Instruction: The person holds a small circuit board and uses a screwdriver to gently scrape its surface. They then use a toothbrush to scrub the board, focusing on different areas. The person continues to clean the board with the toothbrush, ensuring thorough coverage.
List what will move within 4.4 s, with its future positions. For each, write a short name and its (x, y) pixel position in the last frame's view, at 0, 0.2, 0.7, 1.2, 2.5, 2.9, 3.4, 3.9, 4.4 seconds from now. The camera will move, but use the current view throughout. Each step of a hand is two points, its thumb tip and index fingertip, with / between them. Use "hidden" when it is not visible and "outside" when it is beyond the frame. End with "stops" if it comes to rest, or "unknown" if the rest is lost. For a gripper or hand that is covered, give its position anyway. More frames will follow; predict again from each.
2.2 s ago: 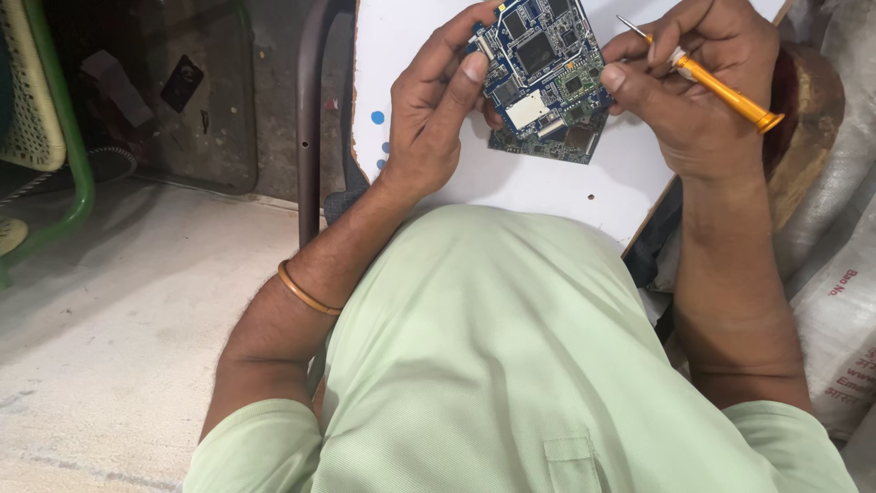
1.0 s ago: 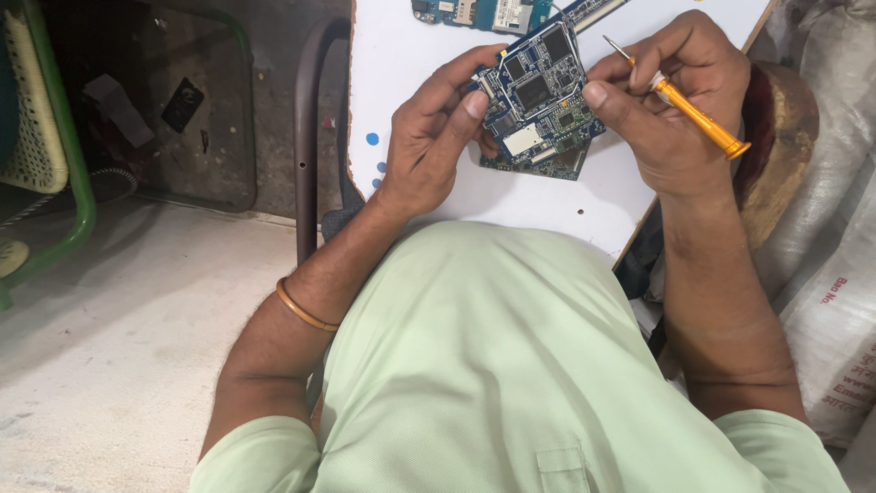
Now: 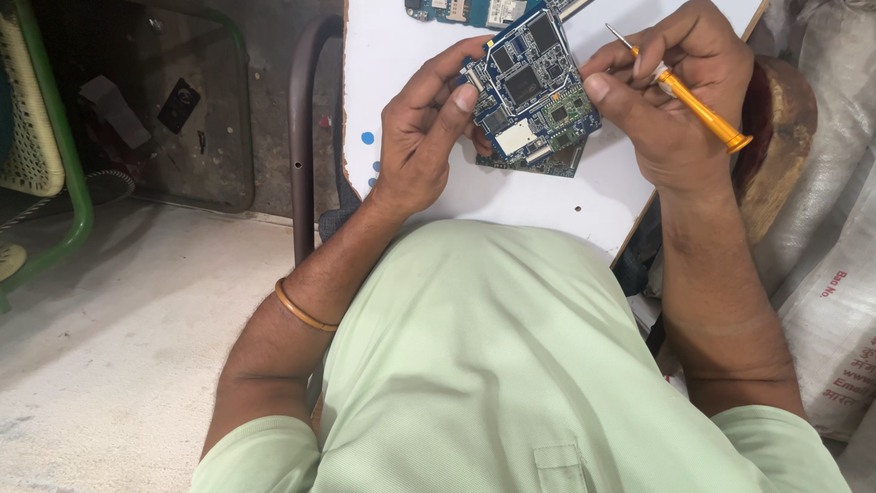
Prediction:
blue circuit board: (530, 86) (529, 89) (529, 95) (529, 99) (534, 107) (517, 94) (509, 87) (522, 45) (520, 51)
orange screwdriver: (688, 100) (682, 103) (690, 99) (688, 99) (681, 107) (716, 86) (688, 99) (690, 101) (680, 102)
left hand: (464, 94)/(484, 48) (466, 97)/(486, 50) (467, 98)/(489, 53) (469, 97)/(493, 55) (477, 104)/(504, 62) (455, 91)/(482, 51) (471, 20)/(495, 34) (509, 136)/(450, 32) (499, 137)/(483, 80)
right hand: (599, 76)/(643, 65) (590, 80)/(640, 64) (599, 76)/(641, 68) (594, 81)/(639, 68) (592, 73)/(629, 67) (650, 43)/(684, 47) (604, 76)/(651, 57) (610, 61)/(664, 55) (608, 55)/(659, 56)

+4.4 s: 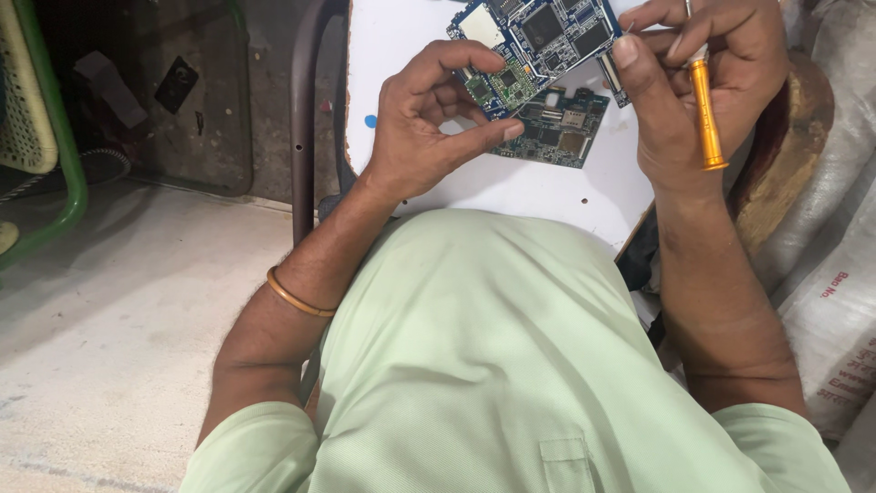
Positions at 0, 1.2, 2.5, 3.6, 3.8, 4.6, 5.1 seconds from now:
blue circuit board: (537, 36) (543, 41) (538, 41) (531, 47) (529, 44) (532, 50) (550, 73)
orange screwdriver: (702, 93) (706, 99) (652, 102) (643, 112) (664, 104) (677, 105) (705, 90)
left hand: (511, 126)/(497, 65) (514, 122)/(503, 77) (513, 114)/(490, 71) (514, 97)/(478, 61) (514, 96)/(475, 62) (514, 104)/(478, 72) (492, 83)/(483, 20)
right hand: (629, 42)/(682, 45) (645, 32)/(689, 49) (569, 77)/(641, 54) (573, 76)/(626, 71) (596, 61)/(641, 63) (617, 49)/(648, 67) (639, 38)/(668, 57)

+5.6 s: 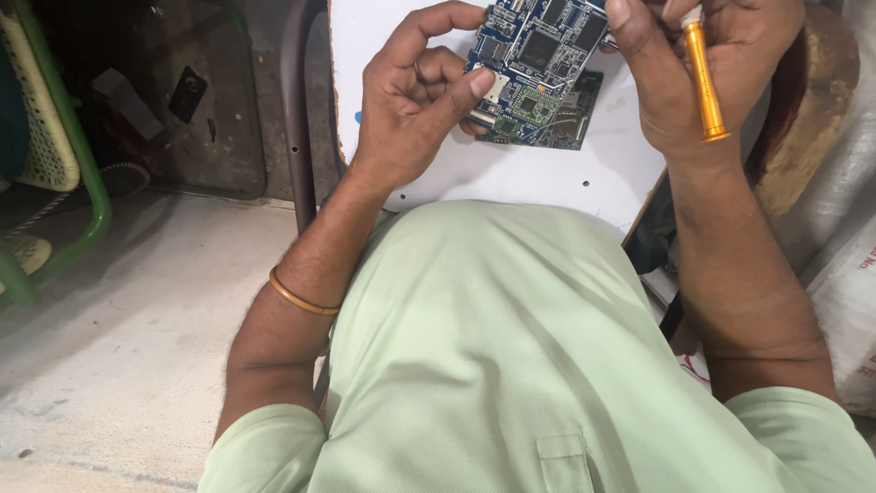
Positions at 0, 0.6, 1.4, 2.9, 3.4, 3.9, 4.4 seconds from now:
blue circuit board: (537, 58) (545, 64) (504, 84) (479, 84) stops
orange screwdriver: (699, 62) (715, 62) (717, 75) (618, 122) (622, 109) stops
left hand: (483, 80)/(472, 26) (500, 82)/(487, 20) (546, 62)/(526, 51) (509, 55)/(497, 45) (497, 46)/(498, 47) stops
right hand: (622, 6)/(666, 31) (629, 12)/(675, 36) (630, 23)/(672, 32) (534, 94)/(579, 88) (533, 86)/(576, 82) (540, 92)/(580, 78) (537, 94)/(577, 84)

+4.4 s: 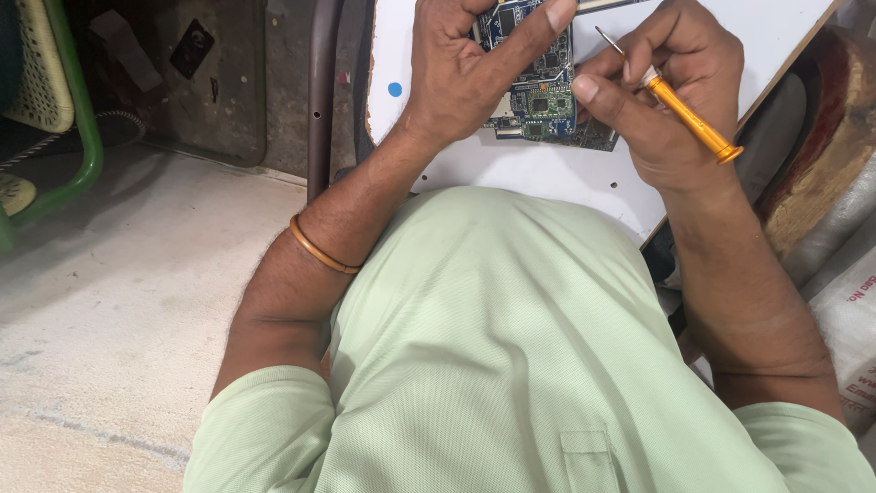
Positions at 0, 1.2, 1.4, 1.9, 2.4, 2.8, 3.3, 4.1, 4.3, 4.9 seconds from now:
blue circuit board: (530, 63) (533, 59) (532, 60) (534, 61) (539, 57) (535, 54) (537, 50) (540, 49) (549, 44) (552, 42)
orange screwdriver: (676, 104) (678, 98) (684, 98) (677, 105) (674, 107) (687, 102) (691, 101) (688, 102) (702, 97) (715, 94)
left hand: (559, 16)/(556, 23) (561, 3)/(561, 6) (556, 6)/(556, 9) (557, 18)/(561, 9) (563, 24)/outside outside outside outside outside (532, 52)/(538, 18)
right hand: (586, 79)/(629, 71) (588, 69)/(637, 63) (596, 72)/(644, 64) (596, 71)/(642, 71) (595, 67)/(642, 68) (606, 63)/(654, 62) (606, 61)/(656, 66) (602, 63)/(653, 56) (611, 65)/(671, 49) (622, 57)/(687, 39)

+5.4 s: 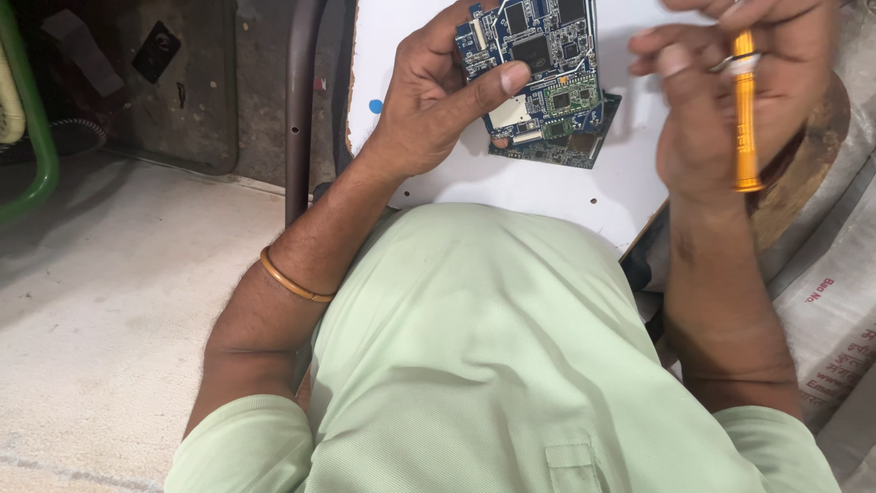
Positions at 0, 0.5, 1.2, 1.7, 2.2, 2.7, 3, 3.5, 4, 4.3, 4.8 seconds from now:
blue circuit board: (537, 60) (537, 53) (539, 53) (544, 56) (546, 56) (549, 53) (551, 49) (551, 25) (552, 25) (549, 25) (551, 18)
orange screwdriver: (745, 103) (737, 95) (758, 48) (732, 74) (730, 68) (734, 62) (798, 91) hidden hidden hidden hidden
left hand: (513, 78)/(518, 28) (518, 67)/(522, 25) (522, 69)/(521, 9) (529, 72)/(530, 4) (531, 72)/(533, 0) (532, 63)/(541, 20) (535, 65)/outside (516, 24)/outside (520, 22)/outside (519, 23)/outside (529, 31)/outside
right hand: (674, 48)/(722, 29) (711, 55)/(710, 60) (770, 63)/(793, 40) (769, 76)/(789, 46) (768, 77)/(788, 48) (736, 66)/(759, 40) (846, 59)/(832, 47) (802, 123)/(786, 121) (783, 141)/(766, 144) (780, 138)/(758, 143) (789, 122)/(766, 131)

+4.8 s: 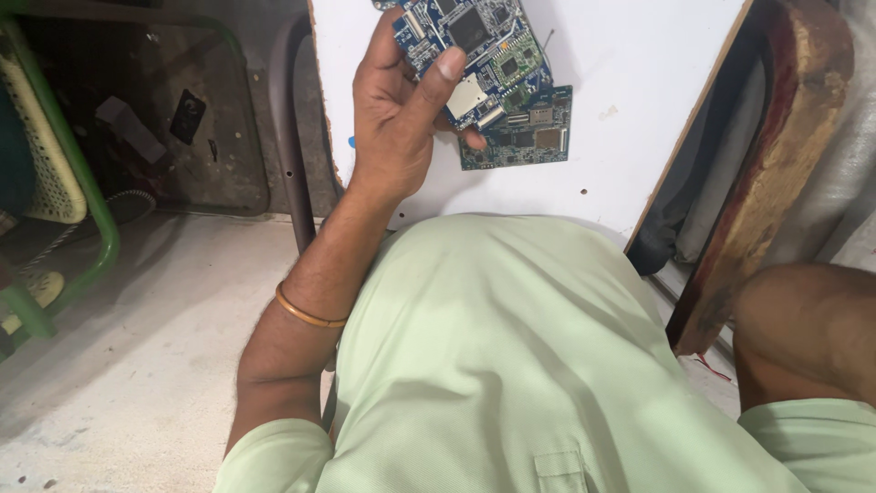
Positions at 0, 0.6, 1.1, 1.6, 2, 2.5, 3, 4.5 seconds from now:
blue circuit board: (475, 41) (479, 37) (491, 45) (499, 44) (501, 43) (509, 59) (492, 42) (510, 39)
orange screwdriver: hidden (668, 51) (624, 43) (596, 45) (601, 45) (606, 49) (596, 55) hidden
left hand: (453, 59)/(448, 4) (445, 59)/(447, 5) (453, 67)/outside (446, 71)/outside (441, 70)/outside (431, 66)/(442, 18) (408, 51)/(421, 31) (488, 115)/outside
right hand: (743, 90)/(726, 101) outside/(684, 13) (575, 42)/(584, 42) (560, 57)/(569, 55) (569, 56)/(576, 55) (573, 64)/(585, 60) (545, 110)/(567, 46) (565, 53)/(575, 66)

